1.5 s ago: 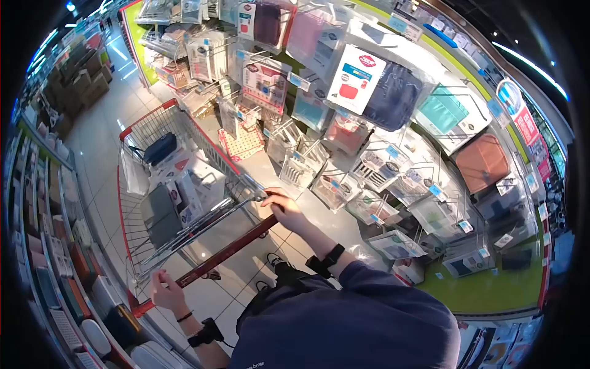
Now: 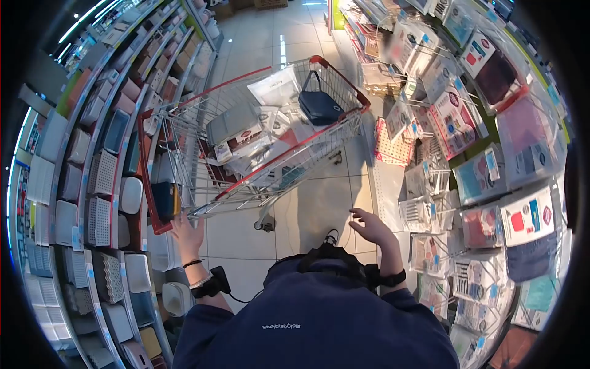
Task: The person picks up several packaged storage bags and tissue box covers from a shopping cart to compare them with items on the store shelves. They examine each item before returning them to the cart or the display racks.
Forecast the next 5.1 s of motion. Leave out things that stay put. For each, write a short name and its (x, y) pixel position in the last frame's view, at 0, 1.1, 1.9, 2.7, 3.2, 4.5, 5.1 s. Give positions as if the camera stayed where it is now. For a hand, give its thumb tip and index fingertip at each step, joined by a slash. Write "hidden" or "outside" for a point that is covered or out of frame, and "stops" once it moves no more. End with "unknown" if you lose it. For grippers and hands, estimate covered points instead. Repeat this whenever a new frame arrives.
red-trimmed wire shopping cart: (254, 143) (224, 52) (224, 52) (224, 52) (224, 52) (349, 119) (331, 122)
packaged maroon storage bag: (242, 146) (232, 126) (265, 44) (494, 226) (538, 243) (519, 240) (512, 335)
left hand: (201, 219)/(185, 212) (227, 139)/(230, 140) (240, 51)/(246, 53) (363, 123)/(365, 131) (364, 128)/(366, 134) (378, 150)/(379, 154) (338, 153)/(330, 133)
right hand: (351, 224)/(353, 211) (352, 177)/(360, 172) (316, 126)/(326, 122) (460, 269)/(467, 264) (510, 270)/(511, 269) (482, 277)/(485, 269) (477, 349)/(481, 349)

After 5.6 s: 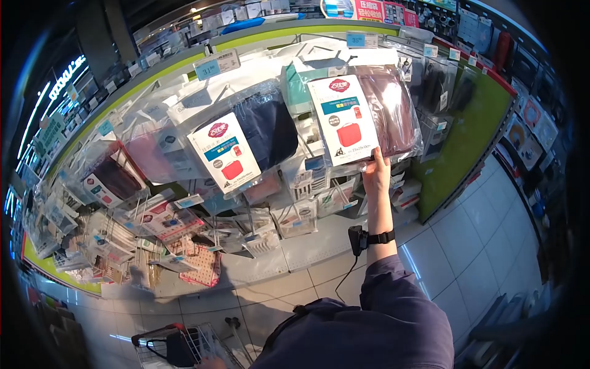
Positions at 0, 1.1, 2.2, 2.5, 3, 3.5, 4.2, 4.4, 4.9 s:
red-trimmed wire shopping cart: (183, 353) (184, 354) (185, 358) (185, 358) (184, 366) stops
packaged maroon storage bag: (361, 111) (400, 135) (358, 114) (356, 114) (324, 96) (265, 106) stops
packaged navy storage bag: (242, 134) (242, 134) (242, 134) (242, 134) (242, 134) (241, 136) (304, 148) (346, 116) (354, 111)
left hand: (211, 349)/(197, 355) (211, 353)/(204, 356) (212, 359)/(211, 360) stops
right hand: (377, 147)/(375, 143) (406, 184)/(396, 173) (382, 153)/(374, 145) (382, 151)/(374, 143) (350, 113)/(346, 113) (283, 136)/(289, 128) (353, 145)/(359, 128) (384, 135)/(390, 125) (391, 131)/(396, 122)

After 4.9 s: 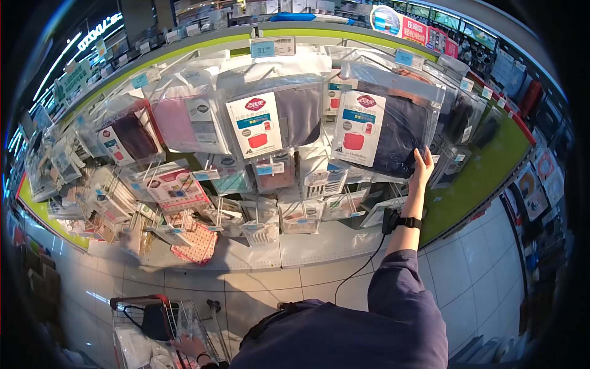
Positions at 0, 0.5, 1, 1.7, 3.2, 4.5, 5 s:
red-trimmed wire shopping cart: (160, 339) (160, 339) (162, 339) outside outside stops
packaged navy storage bag: (385, 125) (385, 118) (386, 118) (362, 96) stops
left hand: (193, 339)/(188, 339) (193, 340)/(188, 339) (191, 339)/(187, 339) (191, 339)/(181, 336) outside outside outside
right hand: (416, 151)/(422, 144) (418, 144)/(424, 138) (419, 146)/(424, 139) (361, 143)/(372, 131) (190, 347)/(188, 341) (207, 356)/(205, 348) (208, 356)/(207, 349)

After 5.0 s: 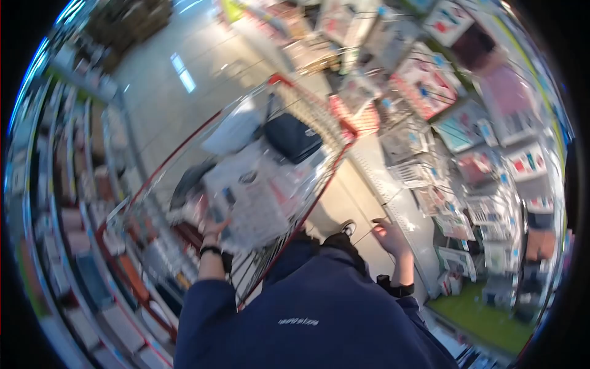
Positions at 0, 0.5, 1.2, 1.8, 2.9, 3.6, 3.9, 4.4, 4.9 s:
red-trimmed wire shopping cart: (235, 189) (235, 189) (235, 189) (235, 189) (235, 189) (235, 189) (235, 189) (235, 189) (221, 122)
white packaged dotted dust cover: (247, 198) (257, 183) (334, 150) (428, 171) (375, 48) (373, 49) (382, 40) (393, 35) (393, 35)
packaged teal underwear storage bag: (254, 217) (244, 202) (309, 222) (293, 177) (280, 97) (293, 75) (291, 67) (301, 39) (322, 22)
left hand: (231, 219)/(216, 204) (246, 207)/(239, 201) (295, 226)/(283, 202) (259, 193)/(264, 189) (251, 113)/(257, 118) (267, 88)/(269, 98) (266, 81)/(265, 91) (269, 68)/(271, 73) (261, 155)/(256, 159)
right hand: (374, 231)/(375, 222) (370, 232)/(372, 223) (363, 220)/(361, 204) (435, 200)/(433, 198) (387, 52)/(386, 53) (383, 55)/(383, 54) (388, 49)/(397, 47) (346, 66)/(338, 62) (348, 51)/(345, 48)

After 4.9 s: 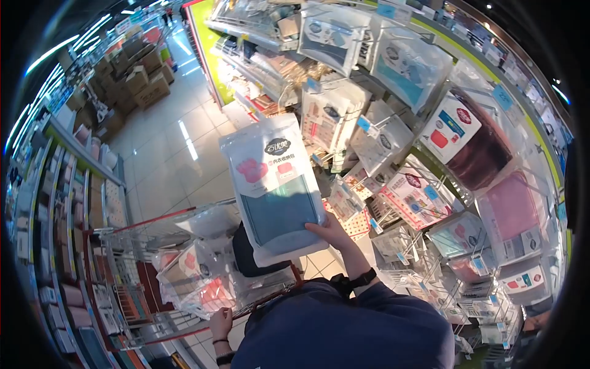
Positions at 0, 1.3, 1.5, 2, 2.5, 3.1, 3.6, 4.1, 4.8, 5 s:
red-trimmed wire shopping cart: (194, 272) (191, 263) (193, 267) (188, 268) (188, 266) (189, 271) (188, 277) (198, 275) (212, 281) (215, 277)
packaged teal underwear storage bag: (275, 189) (301, 177) (298, 190) (316, 261) (322, 284) (319, 289) (308, 291) (346, 304) (434, 295) (433, 292)
left hand: (230, 311)/(227, 311) (204, 310)/(203, 308) (199, 316)/(198, 314) (211, 320)/(209, 316) (217, 327)/(215, 320) (222, 327)/(219, 321) (222, 329)/(219, 322) (222, 326)/(221, 319) (229, 316)/(226, 312) (228, 310)/(223, 307)
right hand: (307, 226)/(307, 215) (311, 232)/(319, 223) (306, 248)/(310, 241) (312, 307)/(317, 304) (315, 324)/(319, 320) (310, 334)/(313, 331) (305, 327)/(309, 321) (338, 338)/(340, 333) (418, 325)/(419, 322) (421, 320)/(423, 317)

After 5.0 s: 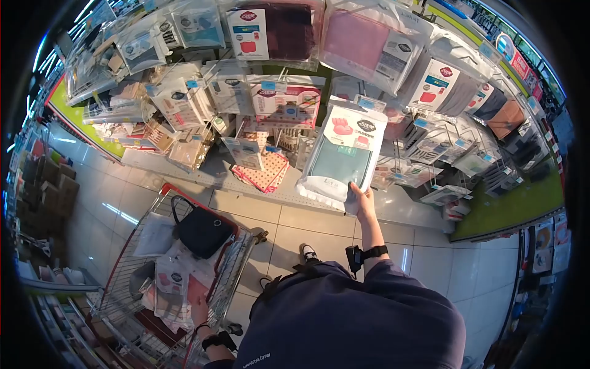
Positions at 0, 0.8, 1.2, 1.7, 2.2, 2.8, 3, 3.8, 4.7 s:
red-trimmed wire shopping cart: (173, 275) (168, 290) (155, 303) (153, 286) (153, 286) (153, 286) (153, 286) (200, 263) (200, 269)
packaged teal underwear storage bag: (344, 155) (348, 128) (348, 128) (348, 128) (348, 128) (348, 128) (348, 128) (348, 128) hidden
packaged gray underwear storage bag: (171, 288) (171, 288) (171, 288) (185, 274) (196, 282) (178, 273) (199, 234) (367, 179) (354, 146)
left hand: (202, 295)/(201, 298) (202, 289)/(208, 296) (217, 289)/(218, 293) (167, 293)/(160, 286) (184, 303)/(176, 295) (170, 297)/(162, 289) (191, 273)/(183, 265) (257, 253)/(244, 243) (254, 249)/(247, 250)
right hand: (353, 184)/(353, 181) (341, 193)/(338, 190) (284, 224)/(281, 219) (283, 248)/(282, 241) (293, 265)/(295, 257) (259, 255)/(258, 245) (251, 255)/(246, 240) (386, 188)/(386, 186) (374, 145)/(373, 142)

